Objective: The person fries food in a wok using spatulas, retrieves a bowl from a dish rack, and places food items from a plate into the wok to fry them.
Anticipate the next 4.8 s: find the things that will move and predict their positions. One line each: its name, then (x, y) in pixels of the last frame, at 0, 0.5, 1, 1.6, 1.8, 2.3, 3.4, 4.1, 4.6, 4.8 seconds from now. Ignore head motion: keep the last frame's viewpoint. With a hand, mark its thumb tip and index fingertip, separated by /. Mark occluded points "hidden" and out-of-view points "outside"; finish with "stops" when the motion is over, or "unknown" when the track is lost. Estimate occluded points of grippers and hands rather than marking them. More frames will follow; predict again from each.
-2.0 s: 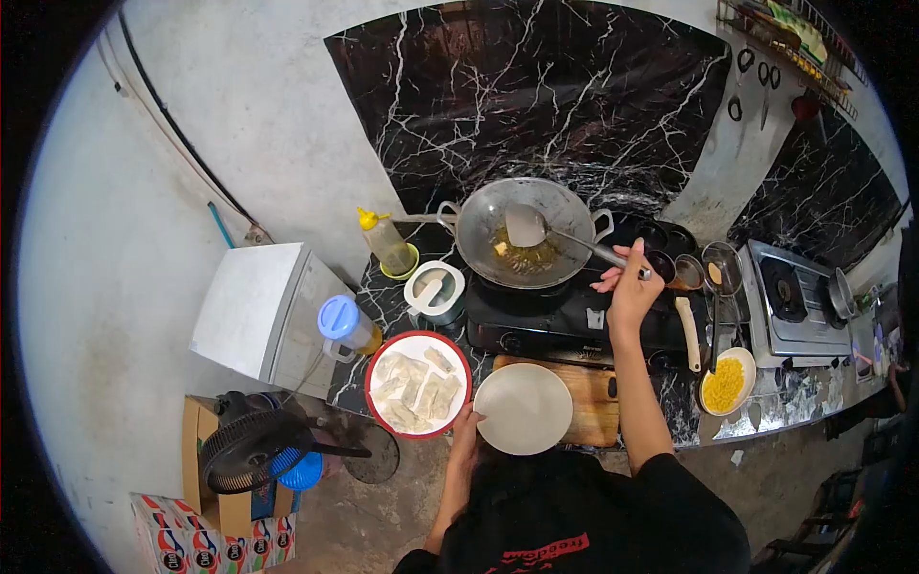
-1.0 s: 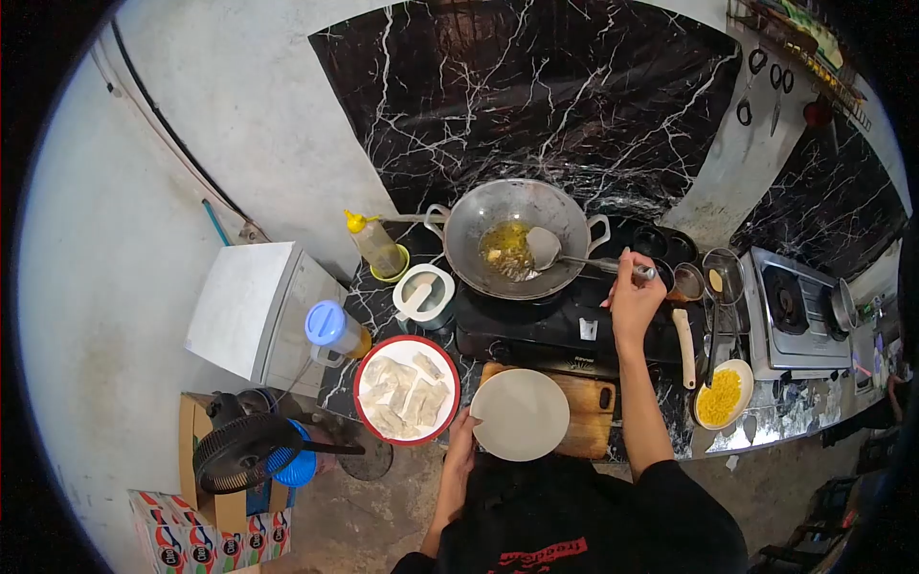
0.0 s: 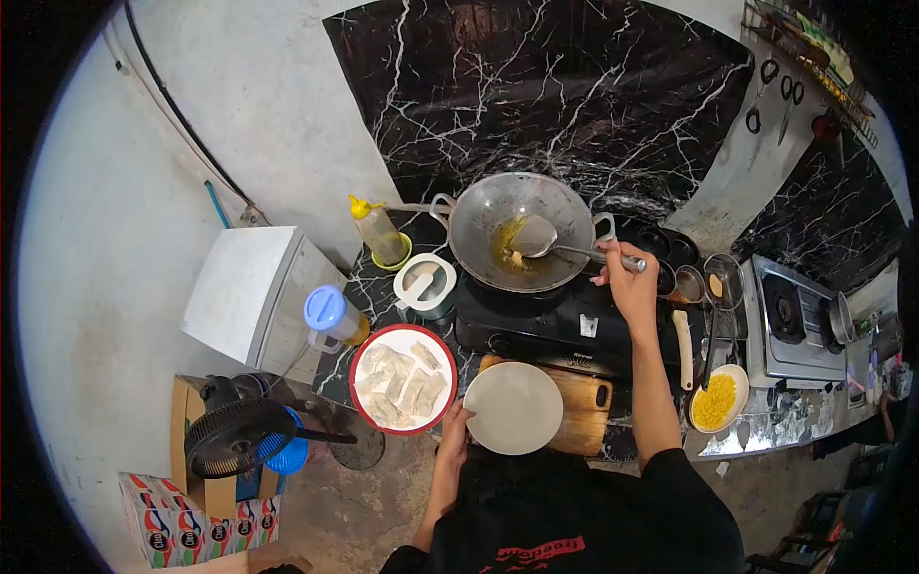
long metal spatula: (574, 250) (590, 247) (587, 262) (593, 254) (586, 263) (565, 263) (556, 245) (547, 247) (555, 252) (555, 254)
small golden fried piece: (517, 258) (513, 252) (520, 260) (521, 261) (517, 264) (490, 252) (487, 227) (480, 233) (491, 244) (488, 244)
right hand: (612, 242)/(601, 247) (632, 251)/(621, 253) (622, 257)/(612, 263) (631, 249)/(622, 256) (624, 255)/(614, 262) (609, 260)/(596, 265) (599, 240)/(586, 246) (588, 249)/(577, 252) (585, 268)/(581, 265) (585, 268)/(581, 265)

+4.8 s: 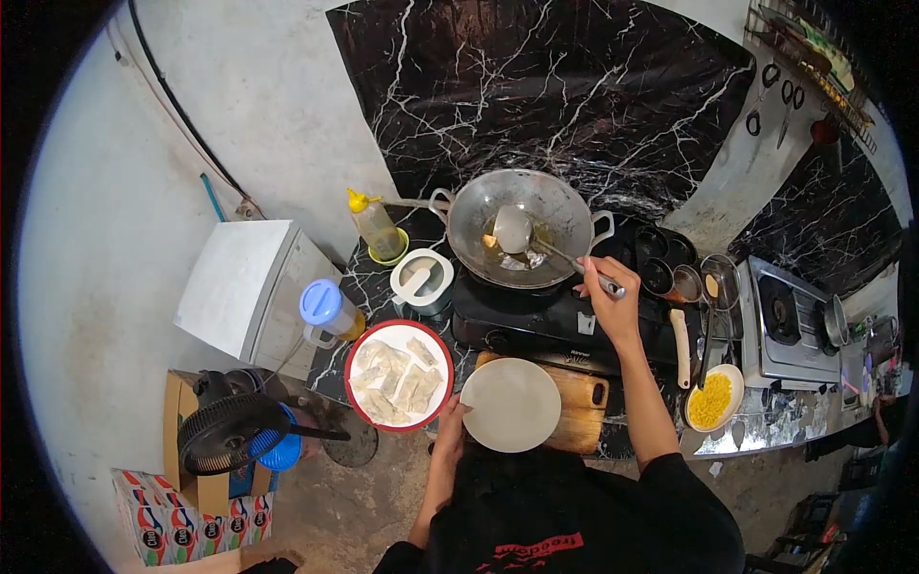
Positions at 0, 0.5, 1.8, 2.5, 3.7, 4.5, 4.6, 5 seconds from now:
long metal spatula: (556, 250) (548, 252) (597, 274) (768, 346) (770, 320) (774, 323) (773, 321) (707, 312)
plain white plate: (510, 405) (507, 404) (505, 405) (563, 450) (658, 428) (651, 427) (656, 427) (663, 424)
small golden fried piece: (488, 240) (479, 243) (503, 241) (721, 275) (713, 286) stops
left hand: (468, 406)/(473, 394) (465, 407)/(470, 394) (459, 395)/(467, 382) (520, 419)/(529, 414) (599, 439)/(594, 428) (596, 441)/(585, 431) (602, 439)/(589, 429) (612, 439)/(605, 420)
right hand: (586, 265)/(582, 262) (585, 271)/(579, 267) (673, 284)/(653, 286) (801, 387)/(789, 380) (788, 335)/(780, 333) (803, 366)/(794, 355) (804, 363)/(795, 352) (760, 342)/(743, 337)

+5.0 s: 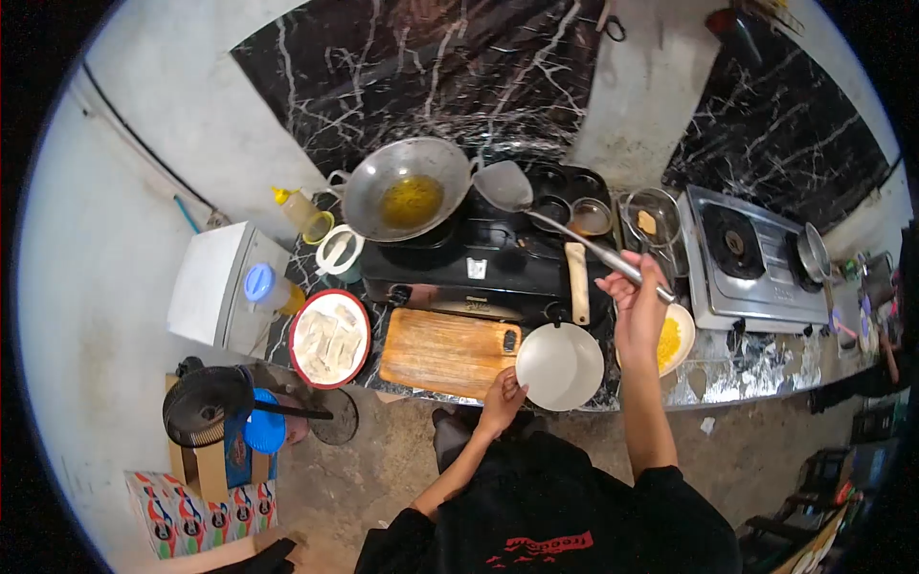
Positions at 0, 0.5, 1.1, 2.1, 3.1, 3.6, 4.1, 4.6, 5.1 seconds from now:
long metal spatula: (566, 231) (437, 227) (404, 215) (387, 219) (395, 208) (429, 205) (444, 209) (404, 200) (390, 199)
floured white food roll: (345, 314) (345, 314) (345, 314) (347, 306) (327, 302) (363, 217) (400, 215) (405, 196) (405, 196)
left hand: (524, 387)/(516, 367) (390, 369)/(393, 358) (338, 330)/(332, 322) (348, 311)/(336, 302) (319, 300)/(313, 295) (329, 208)/(330, 197) (366, 202)/(369, 195) (282, 307)/(287, 302) (339, 355)/(335, 345)
right hand: (649, 259)/(627, 255) (515, 255)/(496, 247) (441, 254)/(438, 243) (423, 261)/(421, 251) (446, 250)/(438, 241) (482, 239)/(470, 233) (496, 243)/(483, 239) (444, 205)/(439, 210) (410, 207)/(414, 207)

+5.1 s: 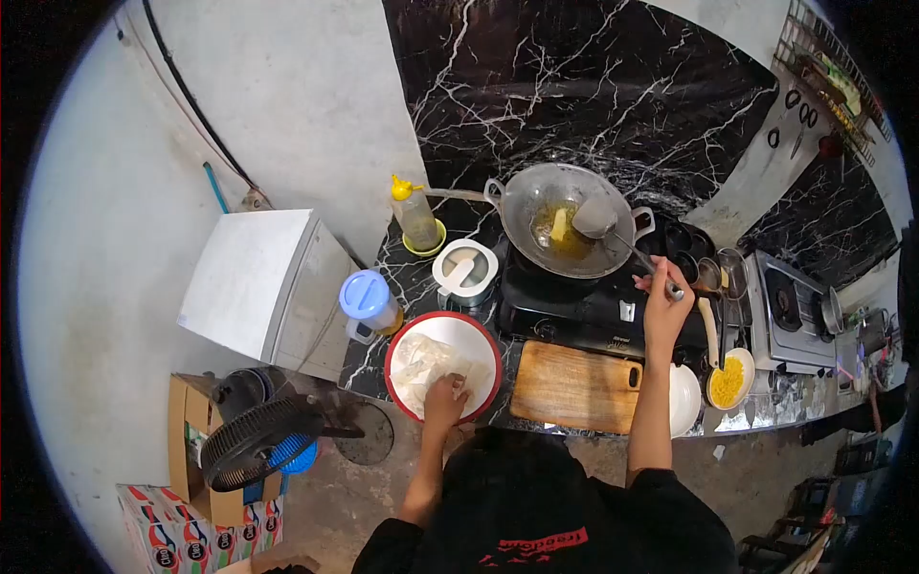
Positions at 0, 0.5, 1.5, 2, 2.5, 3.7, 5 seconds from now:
long metal spatula: (629, 245) (624, 249) (614, 254) (620, 257) (618, 261) (629, 266) (628, 275)
left hand: (466, 390)/(460, 378) (425, 389)/(417, 376) (408, 404)/(404, 388) (419, 400)/(410, 380) (415, 404)/(398, 397) (416, 399)/(401, 394) (413, 399)/(406, 394)
right hand: (663, 263)/(652, 260) (684, 288)/(665, 279) (682, 290)/(665, 279) (688, 295)/(670, 284) (686, 299)/(669, 288) (688, 294)/(672, 291) (689, 300)/(673, 296)

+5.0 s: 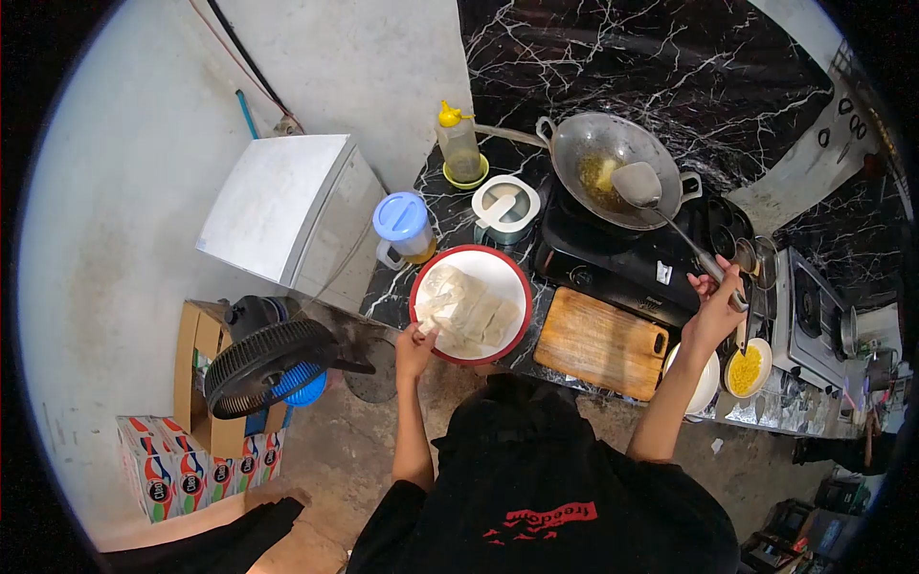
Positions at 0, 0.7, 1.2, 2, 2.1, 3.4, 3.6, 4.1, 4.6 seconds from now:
long metal spatula: (678, 230) (674, 212) (661, 201) (658, 247) (655, 248) (604, 273) (602, 287) (567, 419) (534, 571)
floured white food roll: (429, 327) (448, 308) (447, 318) (462, 384) (460, 392) (379, 406) (377, 409) (384, 439) (416, 520)
left hand: (437, 333)/(429, 327) (456, 312)/(451, 306) (459, 320)/(451, 311) (456, 369)/(460, 367) (455, 377)/(459, 376) (383, 393)/(391, 395) (382, 396)/(390, 398) (389, 425)/(396, 426) (418, 504)/(426, 504)
right hand: (734, 266)/(718, 260) (697, 219)/(689, 217) (691, 213)/(681, 210) (687, 275)/(678, 259) (678, 278)/(671, 261) (614, 329)/(619, 307) (614, 349)/(619, 323) (555, 505)/(571, 474) outside

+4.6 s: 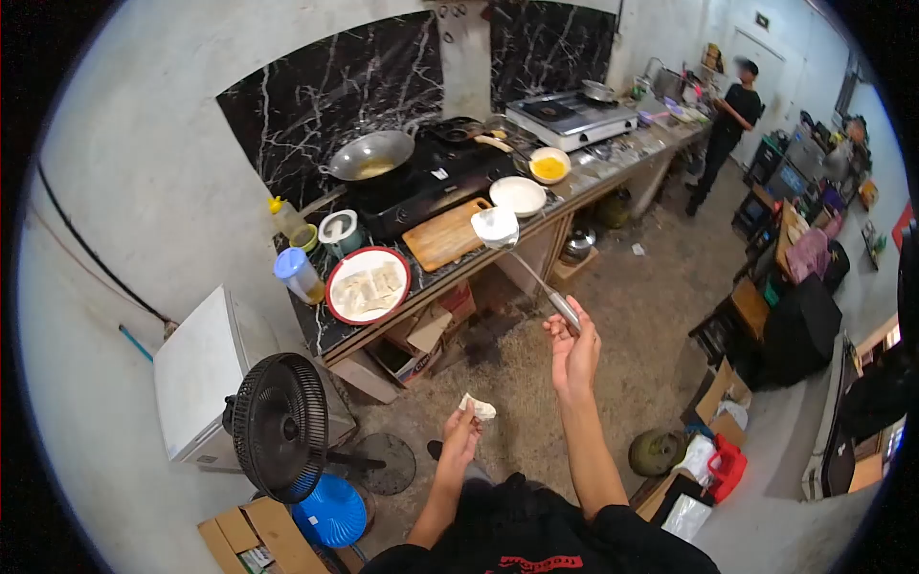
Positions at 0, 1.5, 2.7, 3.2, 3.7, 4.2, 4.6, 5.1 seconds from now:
long metal spatula: (527, 267) (597, 330) (632, 326) (639, 324) (618, 329) (618, 332) (609, 331) (595, 294)
floured white food roll: (478, 408) (558, 406) (583, 399) (580, 401) (573, 405) (575, 406) (571, 401) (562, 378)
left hand: (467, 402)/(474, 401) (553, 397)/(558, 401) (578, 393)/(584, 398) (575, 393)/(581, 398) (568, 397)/(573, 400) (569, 398)/(575, 401) (564, 392)/(571, 394) (556, 368)/(563, 372)
right hand: (584, 313)/(567, 296) (636, 382)/(627, 372) (666, 382)/(658, 372) (674, 382)/(666, 373) (660, 385)/(650, 376) (660, 387)/(650, 378) (653, 383)/(643, 373) (641, 349)/(631, 339)

